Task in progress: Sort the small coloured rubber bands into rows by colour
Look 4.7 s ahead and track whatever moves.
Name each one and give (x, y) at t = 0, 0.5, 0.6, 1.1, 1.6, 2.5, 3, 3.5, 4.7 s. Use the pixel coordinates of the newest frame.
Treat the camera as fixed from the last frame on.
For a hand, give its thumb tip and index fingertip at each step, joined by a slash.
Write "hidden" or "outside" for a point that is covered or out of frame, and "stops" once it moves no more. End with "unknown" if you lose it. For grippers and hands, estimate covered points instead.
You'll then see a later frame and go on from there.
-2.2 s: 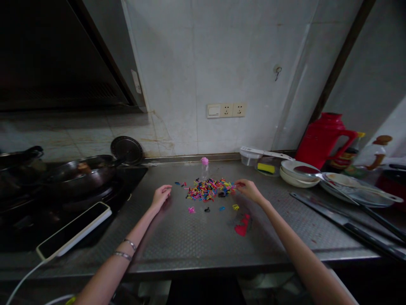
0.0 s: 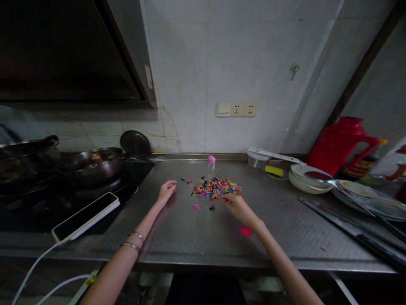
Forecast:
red rubber band: (222, 198) (186, 202) (186, 203) (187, 208) (187, 208) (187, 208) hidden hidden hidden
left hand: (176, 187)/(177, 183) (176, 186)/(177, 183) (176, 187)/(177, 183) (182, 188)/(182, 188) (191, 194)/(191, 194) (196, 191)/(197, 193) (210, 208)/(212, 208) (207, 201)/(207, 201) (203, 195)/(203, 196)
right hand: (226, 203)/(219, 198) (188, 209)/(182, 204) (189, 210)/(184, 204) (231, 186)/(226, 184) (237, 188)/(232, 187) (240, 189)/(235, 188) (231, 196)/(227, 189) (229, 195)/(225, 192) (227, 191)/(224, 192)

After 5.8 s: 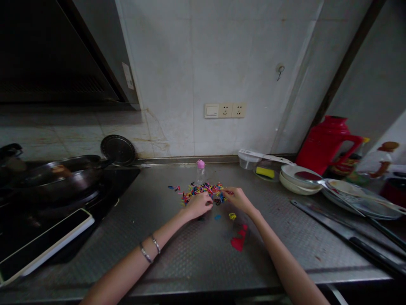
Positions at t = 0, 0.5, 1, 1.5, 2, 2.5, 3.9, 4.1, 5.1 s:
black rubber band: hidden (219, 202) (209, 201) (201, 216) (202, 219) (201, 219) hidden hidden hidden
left hand: (212, 205)/(213, 205) (218, 205)/(218, 204) (209, 201)/(210, 204) (200, 217)/(200, 220) (201, 218)/(202, 219) (198, 207)/(199, 210) (191, 198)/(192, 203) (191, 199)/(192, 204) (220, 204)/(218, 203)
right hand: (224, 192)/(221, 193) (225, 193)/(223, 196) (222, 198)/(219, 197) (219, 200)/(217, 199) (219, 200)/(216, 200) (219, 199)/(216, 198) (211, 206)/(209, 210) (203, 218)/(203, 223) (237, 221)/(234, 224)

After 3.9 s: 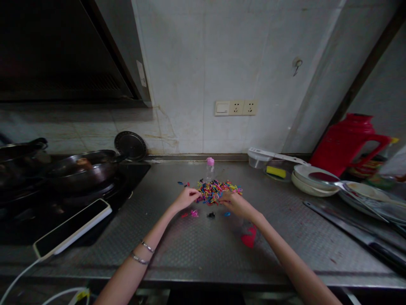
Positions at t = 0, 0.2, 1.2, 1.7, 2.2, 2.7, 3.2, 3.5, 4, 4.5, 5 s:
black rubber band: hidden hidden (228, 198) (221, 192) (212, 211) (214, 212) (212, 213) hidden hidden hidden hidden
red rubber band: hidden hidden hidden hidden (238, 194) (239, 195) (236, 193) (210, 198) (184, 212) (184, 216) hidden
left hand: (201, 194)/(202, 199) (201, 195)/(202, 200) (230, 201)/(227, 200) (221, 191)/(223, 194) (211, 212)/(213, 213) (211, 213)/(215, 214) (201, 199)/(202, 200) (188, 187)/(189, 189) (184, 188)/(185, 189) (183, 187)/(184, 185) (189, 185)/(189, 186)
right hand: (221, 202)/(219, 206) (213, 213)/(213, 218) (248, 218)/(244, 221) (251, 212)/(246, 213) (241, 197)/(237, 196) (241, 196)/(239, 198) (237, 193)/(236, 196) (212, 201)/(209, 204) (185, 214)/(182, 215) (221, 202)/(217, 204) (243, 217)/(238, 218)

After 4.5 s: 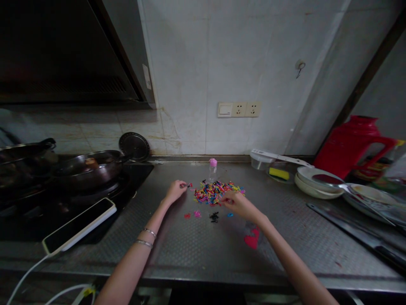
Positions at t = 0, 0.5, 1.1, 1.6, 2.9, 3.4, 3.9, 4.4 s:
red rubber band: (190, 185) (191, 185) (189, 178) (188, 207) (190, 212) (188, 214) hidden hidden
left hand: (187, 188)/(187, 186) (192, 186)/(192, 186) (189, 177)/(190, 178) (188, 206)/(188, 207) (188, 210)/(190, 210) (185, 212)/(187, 213) (182, 204)/(183, 206) (178, 192)/(180, 192)
right hand: (225, 203)/(221, 205) (247, 218)/(241, 218) (247, 221)/(243, 224) (237, 223)/(232, 225) (223, 204)/(217, 201) (219, 202)/(212, 193) (193, 213)/(185, 203) (256, 205)/(252, 198)

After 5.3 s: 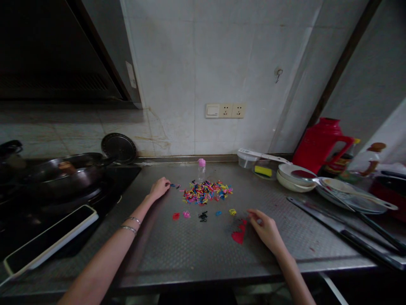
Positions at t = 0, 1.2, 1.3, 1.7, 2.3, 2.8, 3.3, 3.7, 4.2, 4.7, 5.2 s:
black rubber band: (171, 185) (201, 211) (201, 211) (204, 214) hidden hidden hidden hidden hidden hidden hidden
red rubber band: hidden hidden hidden hidden (214, 195) (178, 208) (176, 215) hidden hidden hidden hidden
blue rubber band: (172, 185) (172, 185) (172, 185) (172, 185) (172, 185) (172, 185) (172, 185) (172, 185) (171, 185) (198, 196) (217, 213)
left hand: (170, 185)/(171, 185) (200, 213)/(201, 215) (200, 211)/(201, 214) (190, 192)/(189, 196) (174, 188)/(175, 193) (173, 188)/(174, 193) (172, 186)/(174, 188) (169, 187)/(172, 186) (171, 186)/(172, 187) (198, 196)/(198, 199) (214, 214)/(215, 215)
right hand: (252, 218)/(247, 212) (249, 218)/(243, 214) (245, 217)/(239, 213) (223, 202)/(216, 199) (219, 198)/(214, 195) (183, 210)/(175, 206) (207, 214)/(200, 208) (249, 228)/(244, 222) (252, 228)/(249, 223) stops

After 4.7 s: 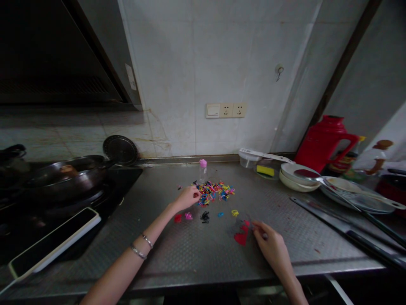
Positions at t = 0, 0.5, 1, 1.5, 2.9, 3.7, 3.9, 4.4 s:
blue rubber band: (199, 197) (219, 214) (220, 216) hidden hidden hidden hidden hidden
yellow rubber band: hidden hidden hidden (228, 193) (234, 208) (234, 208) hidden hidden
black rubber band: (179, 188) (179, 188) (179, 188) (179, 188) (179, 188) (183, 185) (183, 187) (196, 201)
left hand: (199, 197)/(200, 200) (216, 215)/(217, 216) (191, 189)/(192, 192) (188, 189)/(189, 191) (177, 191)/(178, 190) (180, 186)/(182, 187) (181, 188)/(183, 188) (196, 201)/(197, 202)
right hand: (256, 230)/(251, 225) (256, 229)/(251, 225) (243, 206)/(236, 202) (231, 195)/(225, 193) (241, 204)/(235, 201) stops

